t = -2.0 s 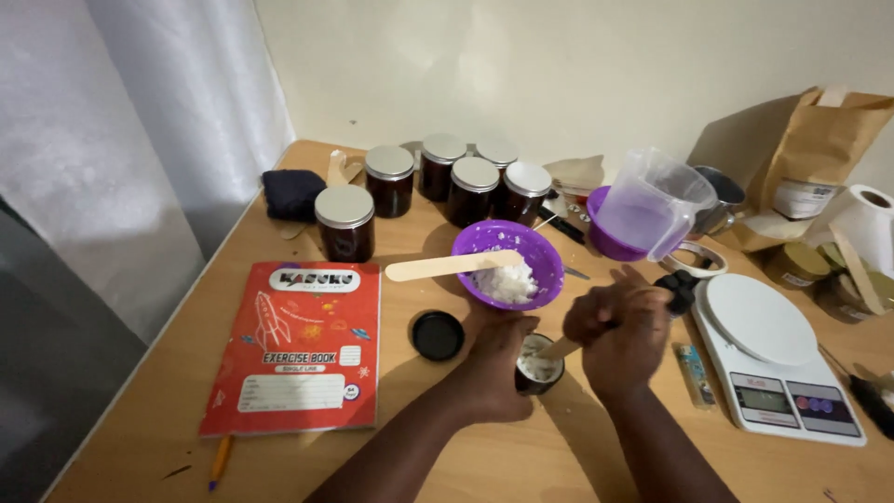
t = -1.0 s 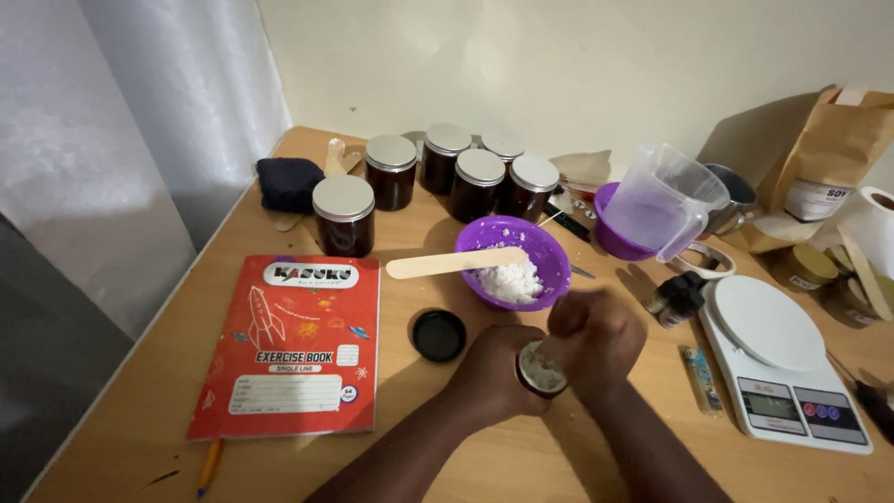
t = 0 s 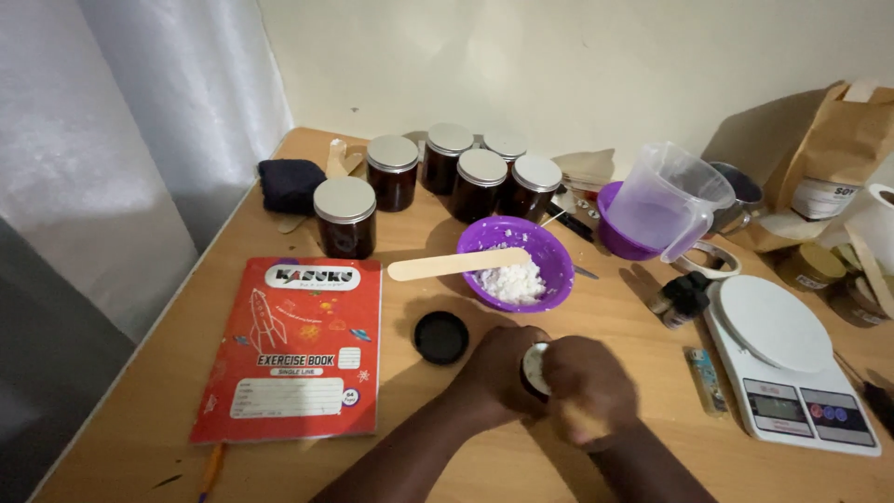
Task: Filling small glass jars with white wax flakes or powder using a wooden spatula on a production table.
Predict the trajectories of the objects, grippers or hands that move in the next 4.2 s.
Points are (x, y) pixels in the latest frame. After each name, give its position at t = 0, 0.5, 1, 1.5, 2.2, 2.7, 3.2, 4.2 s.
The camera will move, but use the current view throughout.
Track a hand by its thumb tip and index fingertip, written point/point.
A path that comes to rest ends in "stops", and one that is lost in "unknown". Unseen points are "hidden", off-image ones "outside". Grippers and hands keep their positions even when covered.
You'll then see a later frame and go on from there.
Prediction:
small dark jar of white wax: (535, 372) (545, 372) (548, 367) (536, 368) (545, 367) (545, 366) (541, 367) (536, 237)
wooden spatula: (576, 409) (566, 338) (609, 338) (585, 395) (611, 336) (577, 349) (574, 355) (635, 257)
left hand: (547, 397)/(537, 380) (550, 403)/(546, 372) (546, 404)/(551, 317) (545, 408)/(533, 378) (546, 401)/(552, 330) (550, 409)/(553, 355) (549, 408)/(554, 359) (516, 259)/(552, 207)
right hand: (570, 423)/(563, 396) (618, 305)/(582, 325) (735, 291)/(661, 317) (590, 391)/(569, 381) (682, 306)/(627, 334) (685, 381)/(608, 361) (617, 324)/(580, 343) (685, 247)/(641, 246)

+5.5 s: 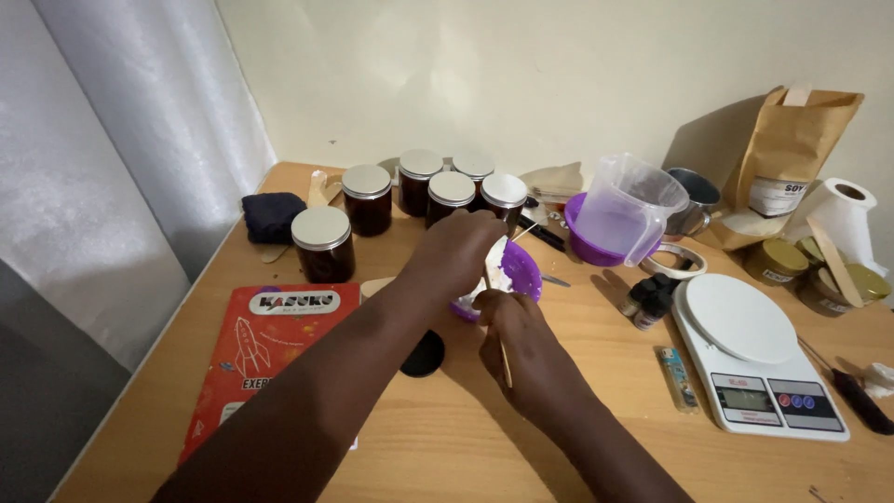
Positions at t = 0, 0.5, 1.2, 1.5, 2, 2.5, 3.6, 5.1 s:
small dark jar of white wax: (493, 253) (485, 244) (489, 255) (499, 258) (488, 244) (494, 335) (500, 380) (500, 380)
wooden spatula: (497, 333) (537, 307) (504, 331) (514, 332) (548, 297) (559, 289) (568, 286) (534, 287)
wooden spatula: (377, 288) (377, 288) (377, 288) (377, 288) (377, 288) (377, 288) (455, 290) (445, 288)
left hand: (468, 252)/(482, 253) (482, 238)/(488, 238) (465, 266)/(472, 269) (475, 275)/(488, 262) (467, 253)/(497, 220) (521, 363)/(504, 314) (419, 277)/(435, 283) (412, 285)/(423, 278)
right hand: (507, 353)/(474, 324) (533, 308)/(525, 303) (502, 342)/(488, 337) (509, 341)/(497, 336) (539, 287)/(545, 287) (555, 274)/(549, 280) (564, 277)/(559, 281) (525, 287)/(516, 281)

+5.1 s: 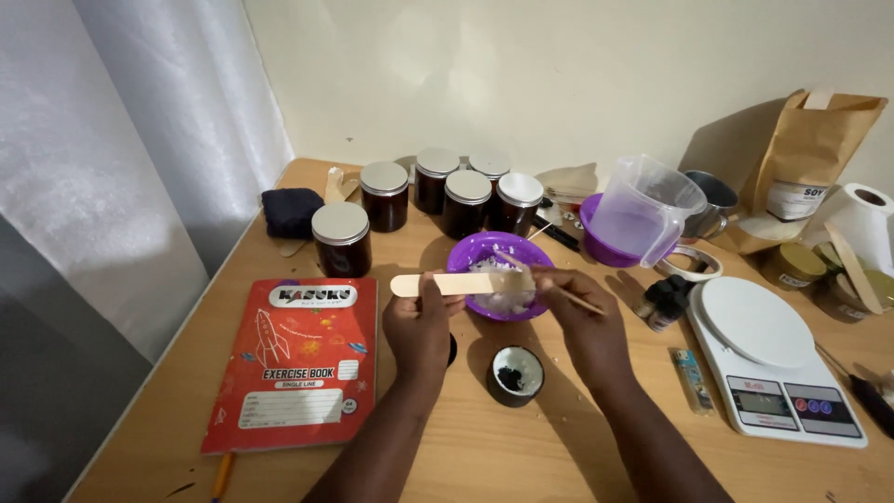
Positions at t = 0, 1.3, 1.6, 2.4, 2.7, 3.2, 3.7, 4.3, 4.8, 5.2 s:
wooden spatula: (550, 284) (564, 289) (591, 290) (570, 278) (573, 277) (596, 274) (588, 289) (591, 279) (564, 290) (597, 283)
wooden spatula: (462, 284) (468, 287) (445, 280) (464, 278) (477, 280) (451, 276) (477, 286) (452, 280) stops
left hand: (428, 280)/(438, 273) (443, 281)/(450, 272) (415, 276)/(422, 267) (446, 269)/(458, 270) (445, 270)/(457, 271) (418, 264)/(428, 258) (456, 278)/(463, 267) (420, 274)/(425, 266) (428, 274)/(434, 265) (423, 275)/(426, 266)
right hand: (541, 284)/(532, 278) (565, 276)/(566, 294) (588, 275)/(592, 292) (576, 265)/(561, 264) (583, 264)/(570, 265) (607, 261)/(589, 261) (590, 257)/(583, 289) (584, 263)/(600, 257) (547, 278)/(541, 295) (597, 274)/(597, 269)

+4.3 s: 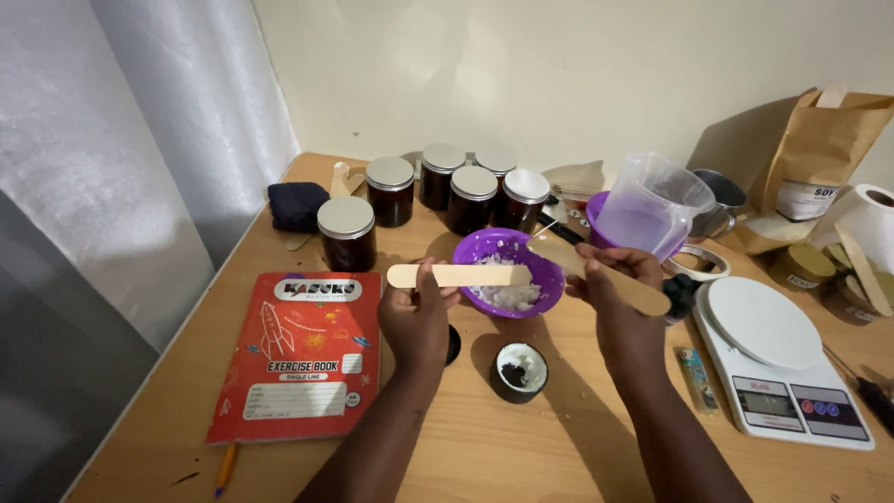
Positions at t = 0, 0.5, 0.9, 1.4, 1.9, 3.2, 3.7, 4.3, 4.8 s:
wooden spatula: (598, 277) (570, 287) (604, 280) (588, 289) (601, 274) (582, 270) (574, 276) (551, 286) (593, 276)
wooden spatula: (458, 275) (462, 276) (460, 275) (459, 272) (490, 282) (465, 280) (494, 297) (448, 261) (474, 278)
left hand: (426, 270)/(431, 262) (434, 270)/(440, 261) (429, 270)/(432, 262) (431, 267)/(438, 258) (458, 274)/(465, 265) (470, 274)/(477, 280) (489, 293)/(503, 301) (421, 259)/(431, 252) (443, 269)/(449, 261)
right hand: (591, 261)/(607, 255) (554, 275)/(547, 292) (604, 272)/(604, 267) (582, 288)/(584, 274) (649, 266)/(610, 266) (602, 258)/(577, 255) (581, 265)/(563, 269) (559, 275)/(546, 286) (609, 267)/(600, 266)

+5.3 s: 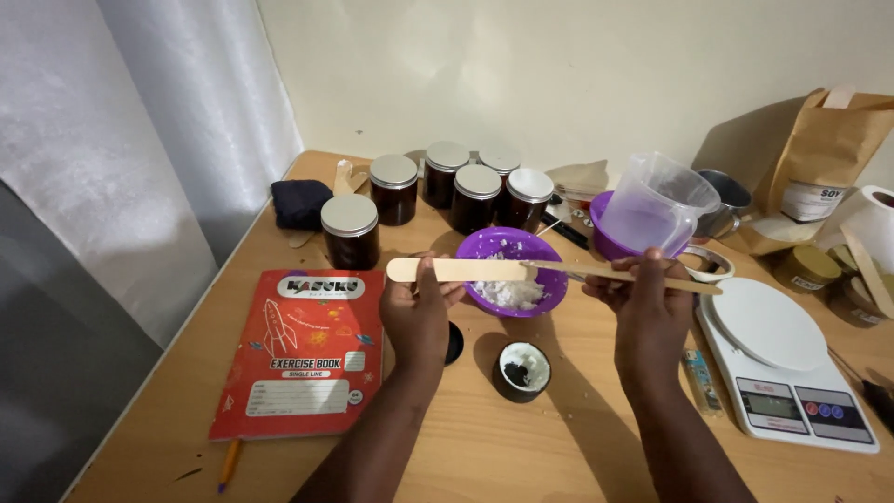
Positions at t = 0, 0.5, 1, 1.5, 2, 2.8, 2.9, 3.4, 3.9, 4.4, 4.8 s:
wooden spatula: (620, 277) (628, 279) (615, 304) (574, 318) (585, 321) (611, 328) (605, 332) (589, 341) (577, 363) (566, 346) (563, 335)
wooden spatula: (462, 270) (449, 260) stops
black round jar lid: (454, 342) (454, 342) (454, 342) (460, 325) (461, 329) (443, 321) stops
left hand: (425, 265)/(431, 259) (417, 256)/(423, 252) (446, 259)/(360, 245) (498, 416)/(510, 330) (538, 423)/(524, 346) (541, 403)/(523, 344) (541, 402)/(527, 335) (540, 401)/(525, 371) (539, 411)/(535, 374) stops
right hand: (656, 254)/(632, 272) (663, 254)/(648, 268) (672, 258)/(647, 241) (617, 263)/(575, 265) (661, 258)/(609, 259) (721, 276)/(652, 296) (701, 289)/(630, 312) (683, 339)/(621, 341) (613, 379)/(563, 366) (601, 358)/(559, 351) (610, 338)/(567, 337)

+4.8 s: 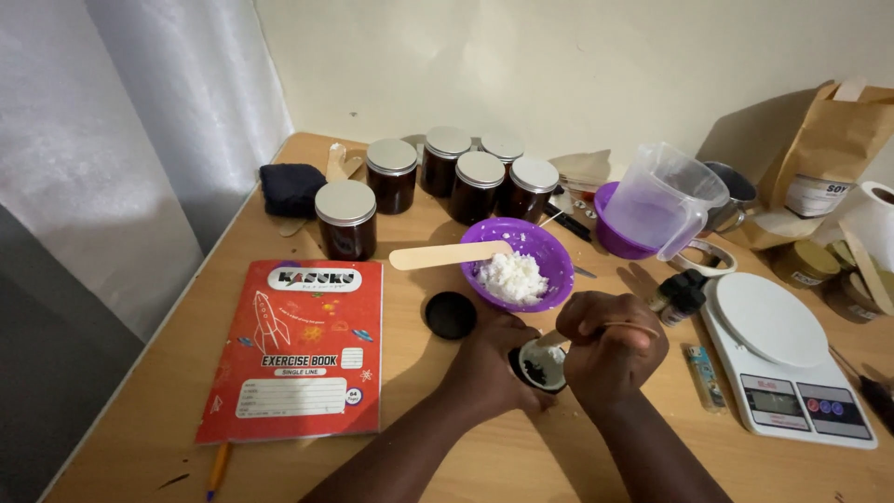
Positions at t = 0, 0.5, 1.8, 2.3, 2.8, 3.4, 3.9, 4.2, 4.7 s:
wooden spatula: (584, 333) (577, 330) (564, 321) (613, 327) (621, 329) (586, 341) (572, 337) (557, 338) (570, 351)
left hand: (548, 408)/(537, 370) (550, 408)/(542, 367) (546, 403)/(543, 363) (547, 420)/(535, 338) (548, 408)/(541, 337) (542, 404)/(538, 367) (541, 406)/(536, 372) (541, 409)/(546, 355) (549, 413)/(532, 374)
right hand: (640, 337)/(585, 334) (635, 326)/(586, 325) (634, 282)/(589, 301) (716, 300)/(643, 322) (730, 314)/(652, 323) (652, 354)/(592, 347) (596, 340)/(559, 344) (601, 307)/(566, 328) (634, 313)/(582, 340)

